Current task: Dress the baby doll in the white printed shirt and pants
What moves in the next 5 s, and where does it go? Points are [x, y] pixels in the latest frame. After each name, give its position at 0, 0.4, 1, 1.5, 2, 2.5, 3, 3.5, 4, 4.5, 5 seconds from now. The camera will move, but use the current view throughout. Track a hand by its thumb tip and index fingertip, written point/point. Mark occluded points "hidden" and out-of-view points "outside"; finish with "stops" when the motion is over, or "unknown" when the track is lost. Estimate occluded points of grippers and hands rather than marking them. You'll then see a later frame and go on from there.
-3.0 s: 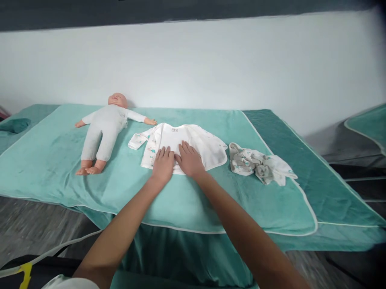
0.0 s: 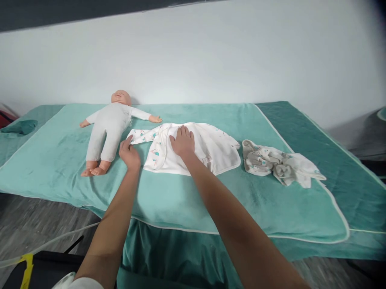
left hand: [130, 148]/[132, 136] [141, 146]/[147, 139] [142, 145]/[148, 143] [139, 144]/[144, 141] [139, 145]/[144, 142] [138, 144]/[144, 142] [138, 145]/[144, 142] [138, 145]/[144, 142] [138, 145]/[144, 142] stops
right hand: [172, 135]/[180, 127] [172, 136]/[179, 128] [183, 147]/[189, 136] [161, 165]/[158, 151] [229, 133]/[232, 127] [239, 136]/[243, 135] [246, 133]/[250, 133] [246, 142]/[244, 133] [221, 141]/[224, 136] [201, 139]/[200, 131] [170, 138]/[162, 133]

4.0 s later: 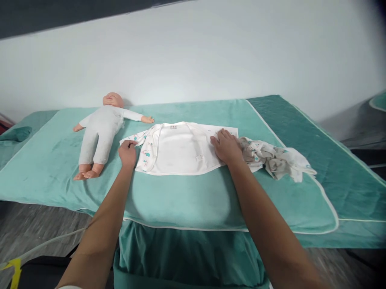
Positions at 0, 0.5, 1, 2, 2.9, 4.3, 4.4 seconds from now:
left hand: [131, 146]/[137, 143] [133, 146]/[137, 144] [134, 148]/[138, 145] [159, 168]/[154, 158] [162, 168]/[159, 166] [147, 166]/[154, 167] [147, 166]/[154, 166]
right hand: [213, 138]/[216, 133] [192, 138]/[190, 129] [162, 138]/[154, 133] [162, 134]/[159, 133] [164, 133]/[159, 131] [149, 138]/[147, 133] [149, 138]/[147, 133]

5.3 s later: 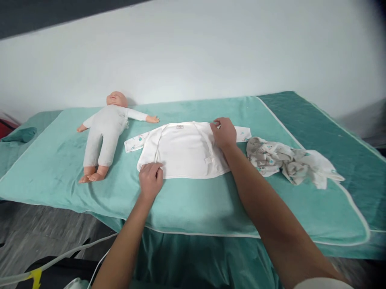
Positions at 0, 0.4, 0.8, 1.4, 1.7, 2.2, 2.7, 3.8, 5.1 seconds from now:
right hand: [211, 125]/[212, 124] [208, 130]/[209, 129] [208, 127]/[204, 120] [201, 131]/[197, 134] [198, 133]/[194, 130] [192, 134]/[193, 124] [194, 144]/[197, 132] [218, 176]/[210, 177] [160, 138]/[162, 128]

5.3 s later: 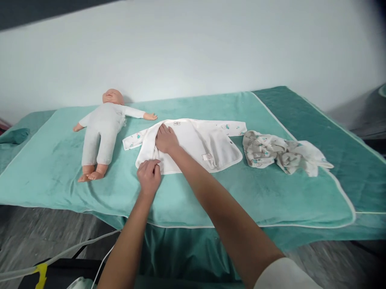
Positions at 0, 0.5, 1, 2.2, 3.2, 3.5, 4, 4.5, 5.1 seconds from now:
white printed baby shirt: [184, 146] [184, 145] [187, 144] [209, 154] [209, 154] [209, 154] [167, 159] [160, 159] [162, 163]
baby doll: [106, 124] [106, 124] [106, 124] [116, 124] [184, 139] [185, 140] [191, 138] stops
left hand: [154, 164]/[160, 163] [153, 165]/[159, 163] [148, 163]/[154, 159] [105, 125]/[110, 125] [172, 140]/[172, 136] [165, 143]/[169, 139] [155, 138]/[151, 133] [143, 137]/[145, 135] [149, 135]/[148, 138]
right hand: [156, 136]/[158, 127] [163, 136]/[168, 126] [176, 138]/[183, 128] [113, 99]/[120, 100] [183, 108]/[185, 98] [150, 135]/[148, 130] [155, 126]/[155, 122] [151, 132]/[158, 129] [153, 135]/[159, 133]

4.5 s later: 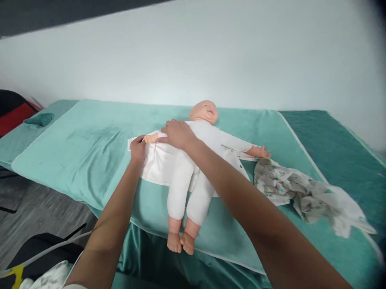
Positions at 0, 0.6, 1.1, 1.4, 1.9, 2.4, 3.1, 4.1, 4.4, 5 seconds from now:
white printed baby shirt: [164, 163] [165, 167] [170, 164] [168, 162] [163, 161] [211, 173] [169, 142] [170, 145] [171, 148] [167, 144]
baby doll: [198, 150] [196, 149] [188, 152] [192, 151] [191, 150] [178, 154] hidden [180, 153] [181, 153] [176, 144]
left hand: [148, 141]/[150, 139] [154, 140]/[152, 143] [157, 139]/[158, 142] [158, 139]/[158, 138] [168, 127]/[169, 129] [180, 124]/[180, 123] [164, 160]/[161, 156] [168, 169]/[176, 162] [166, 167]/[164, 176] [162, 141]/[160, 132]
right hand: [155, 138]/[164, 136] [157, 141]/[165, 140] [184, 129]/[182, 124] [223, 136]/[220, 141] [212, 137]/[215, 137] unknown

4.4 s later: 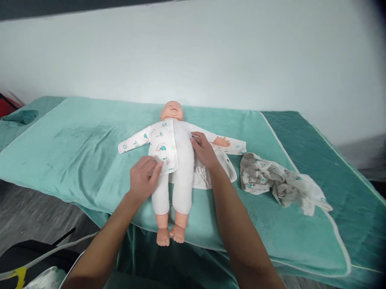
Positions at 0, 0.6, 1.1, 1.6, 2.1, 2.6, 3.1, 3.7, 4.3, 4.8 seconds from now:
white printed baby shirt: [165, 145] [160, 141] [194, 156] [195, 158] [197, 161] [201, 156] [203, 158] [181, 141] [176, 143] [176, 140]
baby doll: [174, 149] [169, 140] [169, 143] [168, 142] [167, 142] [166, 141] [167, 141] stops
left hand: [161, 162]/[159, 171] [156, 138]/[154, 129] [149, 145]/[151, 141] [193, 136]/[200, 132] [203, 132]/[211, 130] [200, 130]/[203, 130] [200, 132]/[205, 129] [177, 114]/[182, 116] [179, 124]/[175, 125] [170, 141]/[173, 131]
right hand: [191, 139]/[191, 135] [185, 139]/[188, 128] [217, 131]/[213, 131] [230, 147]/[226, 141] [228, 143]/[223, 141] [236, 133]/[236, 138] [238, 135]/[232, 136] [209, 164]/[196, 149] [178, 164]/[171, 162] [180, 163]/[177, 160]

